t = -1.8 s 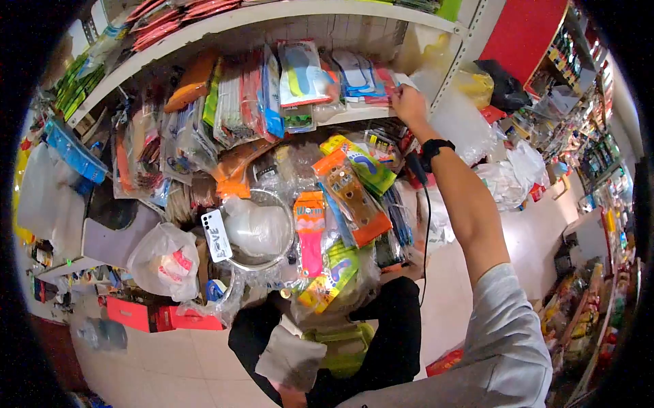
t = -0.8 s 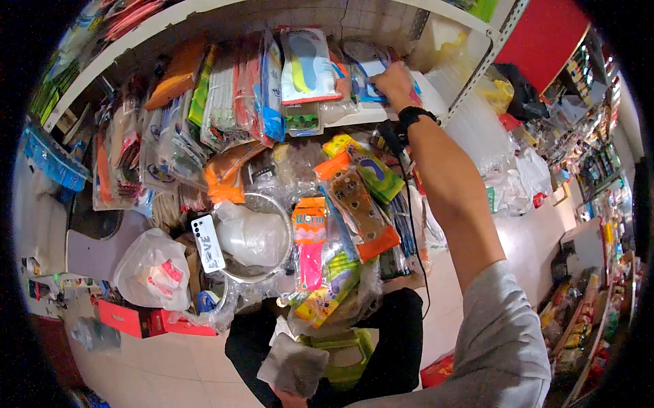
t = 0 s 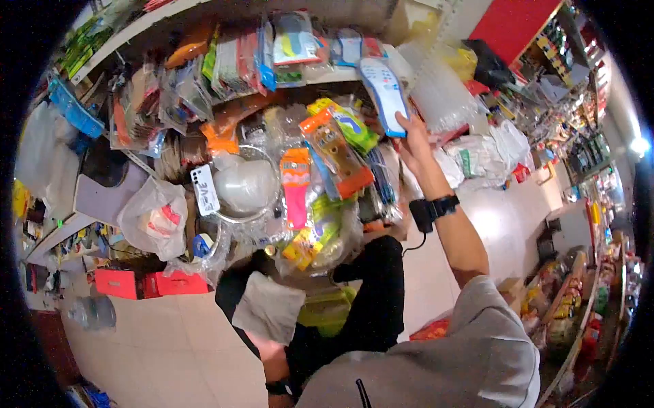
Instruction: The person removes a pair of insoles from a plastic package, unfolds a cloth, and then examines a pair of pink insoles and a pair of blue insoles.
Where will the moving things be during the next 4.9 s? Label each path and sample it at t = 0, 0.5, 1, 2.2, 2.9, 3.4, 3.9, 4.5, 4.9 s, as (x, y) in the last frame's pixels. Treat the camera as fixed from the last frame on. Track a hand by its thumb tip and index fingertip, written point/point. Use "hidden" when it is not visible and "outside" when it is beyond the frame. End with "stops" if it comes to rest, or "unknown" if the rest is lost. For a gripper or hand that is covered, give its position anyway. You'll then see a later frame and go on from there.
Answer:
blue and white insoles in plastic package: (385, 95) (463, 244) (391, 258) (336, 288) (307, 307) (314, 329) (311, 336) (326, 333) (313, 328)
grey cloth: (268, 308) (299, 313) (325, 303) (300, 304) (311, 326) (282, 314) (265, 310) (243, 303) (268, 337)
left hand: (256, 300)/(262, 286) (293, 301)/(294, 283) (291, 296)/(313, 277) (291, 296)/(302, 291) (300, 310)/(306, 298) (267, 299)/(276, 292) (251, 295)/(258, 290) (211, 296)/(223, 278) (242, 319)/(267, 304)
right hand: (397, 111)/(391, 107) (462, 247)/(462, 244) (401, 281)/(395, 265) (349, 310)/(348, 301) (333, 327)/(333, 314) (344, 347)/(339, 340) (350, 354)/(347, 348) (366, 356)/(358, 349) (354, 348)/(347, 338)

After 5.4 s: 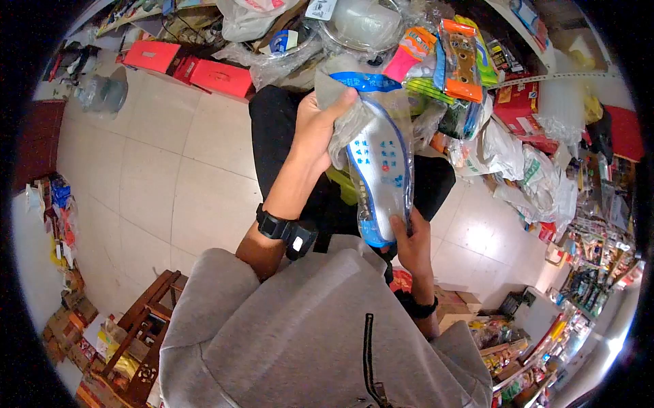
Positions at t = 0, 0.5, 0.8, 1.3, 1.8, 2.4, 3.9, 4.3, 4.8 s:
blue and white insoles in plastic package: (379, 163) (366, 167) (383, 164) (335, 138) (390, 135) (409, 115) (379, 140) (367, 163) (372, 167)
grey cloth: (345, 117) (305, 85) (300, 109) (353, 167) (364, 154) (348, 155) (359, 150) (335, 105) (330, 103)
left hand: (353, 90)/(354, 86) (309, 65)/(310, 65) (271, 90)/(300, 80) (344, 135)/(358, 127) (371, 131)/(371, 126) (331, 135)/(357, 125) (376, 137)/(378, 131) (351, 86)/(355, 85) (345, 88)/(344, 85)
right hand: (392, 217)/(390, 208) (389, 221)/(387, 215) (397, 217)/(393, 198) (370, 185)/(363, 185) (388, 182)/(392, 172) (400, 164)/(405, 156) (383, 182)/(385, 178) (379, 210)/(376, 205) (389, 215)/(386, 205)

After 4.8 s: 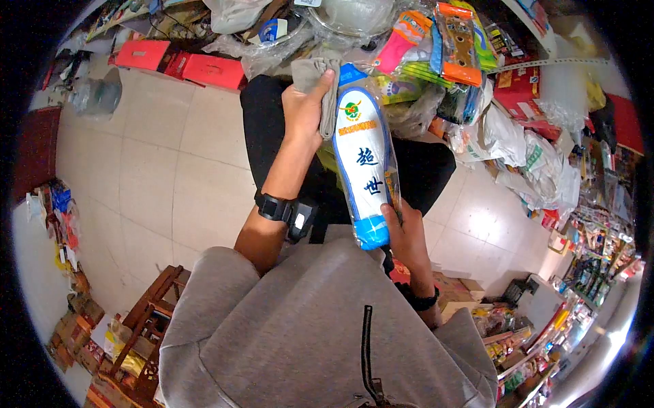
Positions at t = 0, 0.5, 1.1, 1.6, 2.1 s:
blue and white insoles in plastic package: (365, 155) (387, 166) (366, 137) (360, 119) (414, 40)
grey cloth: (318, 90) (302, 103) (325, 135) (317, 118) (316, 116)
left hand: (333, 74)/(333, 71) (273, 84)/(301, 74) (339, 113)/(347, 105) (326, 96)/(328, 94) (304, 102)/(313, 99)
right hand: (384, 204)/(381, 194) (398, 220)/(391, 218) (380, 188)/(378, 177) (384, 176)/(384, 172) (407, 59)/(407, 62)

